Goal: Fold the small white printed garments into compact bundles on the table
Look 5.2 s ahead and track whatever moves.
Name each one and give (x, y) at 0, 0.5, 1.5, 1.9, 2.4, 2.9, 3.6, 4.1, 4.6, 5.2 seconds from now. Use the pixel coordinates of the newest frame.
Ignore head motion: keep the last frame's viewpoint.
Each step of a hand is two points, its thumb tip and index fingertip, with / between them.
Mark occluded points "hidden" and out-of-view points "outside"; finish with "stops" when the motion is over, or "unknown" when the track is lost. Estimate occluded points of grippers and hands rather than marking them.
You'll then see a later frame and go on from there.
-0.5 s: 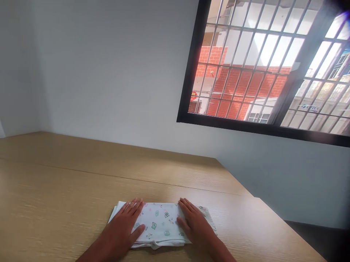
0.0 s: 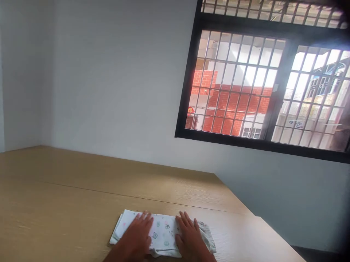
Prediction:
small white printed pants: (163, 234) (162, 230) (166, 246) (174, 252) (157, 248) (140, 250) (151, 251) (171, 259) (158, 256) (154, 250)
left hand: (148, 234)/(154, 214) (149, 229)/(152, 214) outside/(170, 243) outside (140, 215)/(141, 226) (138, 233)/(142, 218) (147, 247)/(153, 227) (161, 252)/(163, 224) (143, 240)/(150, 223) outside/(169, 238)
right hand: (177, 232)/(174, 213) (177, 228)/(178, 212) (211, 253)/(203, 239) (211, 226)/(207, 223) (177, 205)/(175, 202) (152, 261)/(148, 241) outside/(157, 230) (156, 225)/(155, 214) (167, 242)/(166, 223) (159, 250)/(160, 227)

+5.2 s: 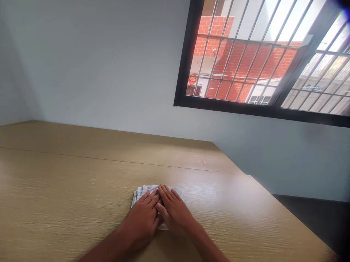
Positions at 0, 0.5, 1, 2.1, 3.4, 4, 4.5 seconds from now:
small white printed pants: (153, 204) (157, 202) (145, 198) (159, 202) (173, 203) (161, 204) (160, 205)
left hand: (163, 212)/(167, 195) (140, 187)/(144, 173) (155, 239)/(164, 224) (153, 207)/(155, 197) unknown
right hand: (158, 204)/(159, 188) (177, 197)/(174, 184) (165, 221)/(166, 218) (170, 194)/(171, 200) (150, 199)/(153, 181) (171, 188)/(175, 178) (169, 195)/(168, 185)

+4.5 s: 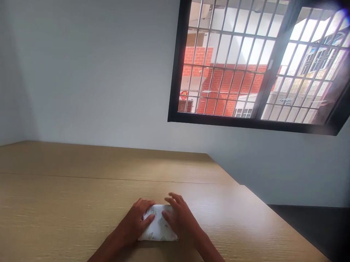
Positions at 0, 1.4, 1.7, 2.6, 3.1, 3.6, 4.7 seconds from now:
small white printed pants: (158, 223) (159, 238) stops
left hand: (154, 214)/(157, 206) (154, 226)/(151, 219) (155, 225)/(152, 221) stops
right hand: (167, 212)/(165, 200) (167, 223)/(172, 224) (166, 225)/(171, 225) stops

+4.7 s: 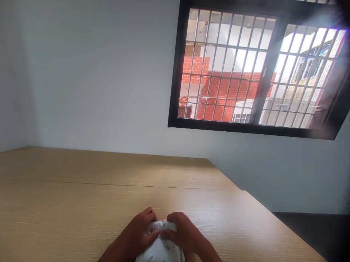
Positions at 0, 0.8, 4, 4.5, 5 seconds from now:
small white printed pants: (160, 245) (161, 247) hidden hidden outside

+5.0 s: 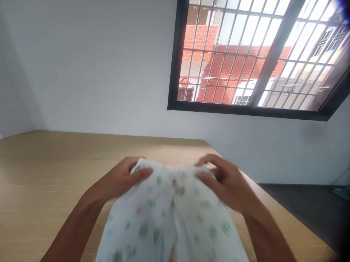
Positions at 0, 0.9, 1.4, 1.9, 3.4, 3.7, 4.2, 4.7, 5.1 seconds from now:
small white printed pants: (172, 215) (159, 192) (170, 205) (165, 204) (160, 182) (159, 183) (161, 182) (164, 181) (154, 185)
left hand: (153, 161)/(145, 168) (187, 246)/(192, 233) unknown
right hand: (190, 164)/(190, 162) (174, 178)/(176, 172) (203, 249)/(195, 214) (214, 204)/(210, 212) unknown

